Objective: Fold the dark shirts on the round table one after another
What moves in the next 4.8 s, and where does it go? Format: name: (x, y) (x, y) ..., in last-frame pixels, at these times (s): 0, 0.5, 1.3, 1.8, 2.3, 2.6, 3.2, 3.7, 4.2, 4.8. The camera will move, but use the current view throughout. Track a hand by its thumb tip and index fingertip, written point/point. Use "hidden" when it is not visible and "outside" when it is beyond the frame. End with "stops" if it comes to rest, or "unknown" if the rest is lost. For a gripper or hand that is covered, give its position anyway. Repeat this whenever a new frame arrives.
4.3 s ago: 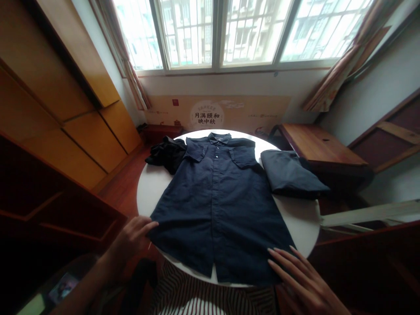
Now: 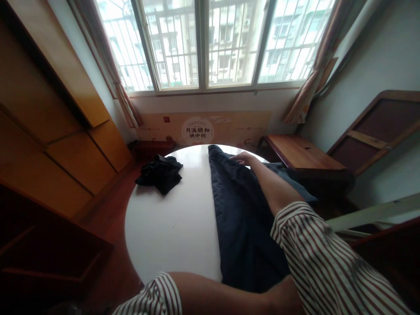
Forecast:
navy button-up shirt: (243, 219) (241, 214) (243, 218) (239, 217) (224, 210) (225, 211) (222, 211) (217, 213) (215, 218) (212, 220)
right hand: (228, 156)/(232, 156) (221, 147)/(222, 147) (255, 203)/(259, 204) (278, 251)/(276, 247) (263, 236)/(262, 227) (267, 236)/(268, 247) (270, 244)/(273, 261) (256, 248)/(252, 244) (241, 238)/(239, 244) (196, 168)/(196, 166)

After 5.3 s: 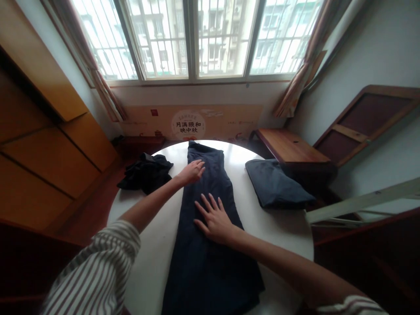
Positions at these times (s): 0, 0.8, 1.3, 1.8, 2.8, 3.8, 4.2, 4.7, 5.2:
left hand: (203, 169)/(204, 165) (224, 165)/(218, 159) (220, 158)/(219, 154) (188, 184)/(190, 177) (198, 164)/(199, 160) outside/(179, 310) outside/(174, 314) (151, 283)/(172, 277) (180, 298)/(196, 289)
right hand: (195, 221)/(195, 202) outside/(201, 266) outside/(202, 266) outside/(215, 293) outside/(216, 295) (255, 281)/(246, 271) (253, 302)/(243, 281) (261, 304)/(243, 294) (264, 304)/(250, 289)

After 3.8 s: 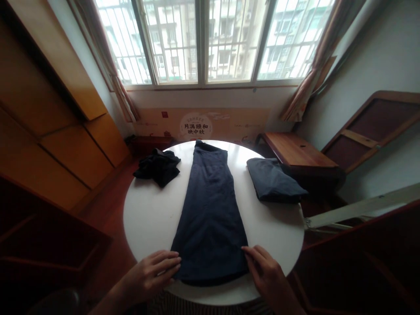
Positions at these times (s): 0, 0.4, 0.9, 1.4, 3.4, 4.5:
navy button-up shirt: (210, 210) (210, 209) (209, 211) (211, 211) (212, 178) (215, 177)
left hand: (173, 277)/(183, 269) (167, 274)/(179, 269) (161, 249)/(178, 246) (183, 261)/(197, 256) (194, 150)/(194, 154) (211, 160)/(214, 155)
right hand: (247, 255)/(240, 248) (244, 272)/(237, 255) (252, 273)/(237, 265) (254, 273)/(242, 259) unknown

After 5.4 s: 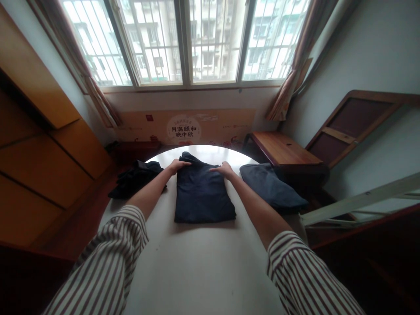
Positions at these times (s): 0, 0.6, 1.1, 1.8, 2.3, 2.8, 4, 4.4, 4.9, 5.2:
navy button-up shirt: (203, 190) (200, 144) (207, 224) (207, 224) (207, 224) (207, 224) (203, 239) (202, 241) (204, 244) (206, 240)
left hand: (192, 163)/(188, 162) (184, 147)/(181, 140) (168, 254)/(190, 248) (217, 183)/(217, 174) (226, 177)/(225, 171) (191, 180)/(185, 174) (178, 221)/(190, 208) (170, 223)/(187, 216) (201, 219)/(204, 206) (194, 223)/(192, 209)
right hand: (209, 170)/(220, 165) (226, 151)/(223, 145) (234, 225)/(219, 220) (193, 243)/(191, 218) (191, 272)/(189, 236) (217, 212)/(209, 207) (248, 238)/(230, 237) (242, 260)/(226, 258) (203, 218)/(200, 206) (214, 215)/(211, 202)

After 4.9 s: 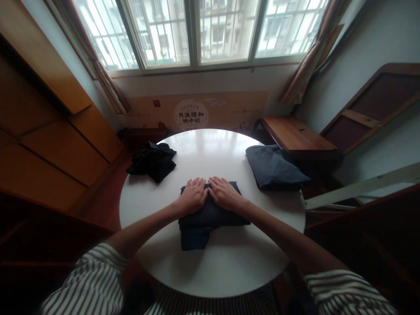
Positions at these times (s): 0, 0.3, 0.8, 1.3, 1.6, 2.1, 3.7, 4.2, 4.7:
navy button-up shirt: (210, 212) (212, 209) (208, 190) (211, 186) (208, 192) (206, 191) (276, 156) (279, 163) (275, 164)
left hand: (207, 192)/(210, 182) (201, 195)/(199, 184) (195, 174)/(194, 170) (190, 193)/(197, 186) (204, 182)/(207, 179) (195, 176)/(186, 165) (275, 173)/(270, 173) (268, 167)/(267, 173) (268, 173)/(264, 184)
right hand: (209, 191)/(206, 182) (219, 189)/(217, 179) (231, 182)/(229, 177) (222, 210)/(217, 207) (211, 189)/(207, 184) (218, 195)/(221, 180) (276, 151)/(271, 152) unknown

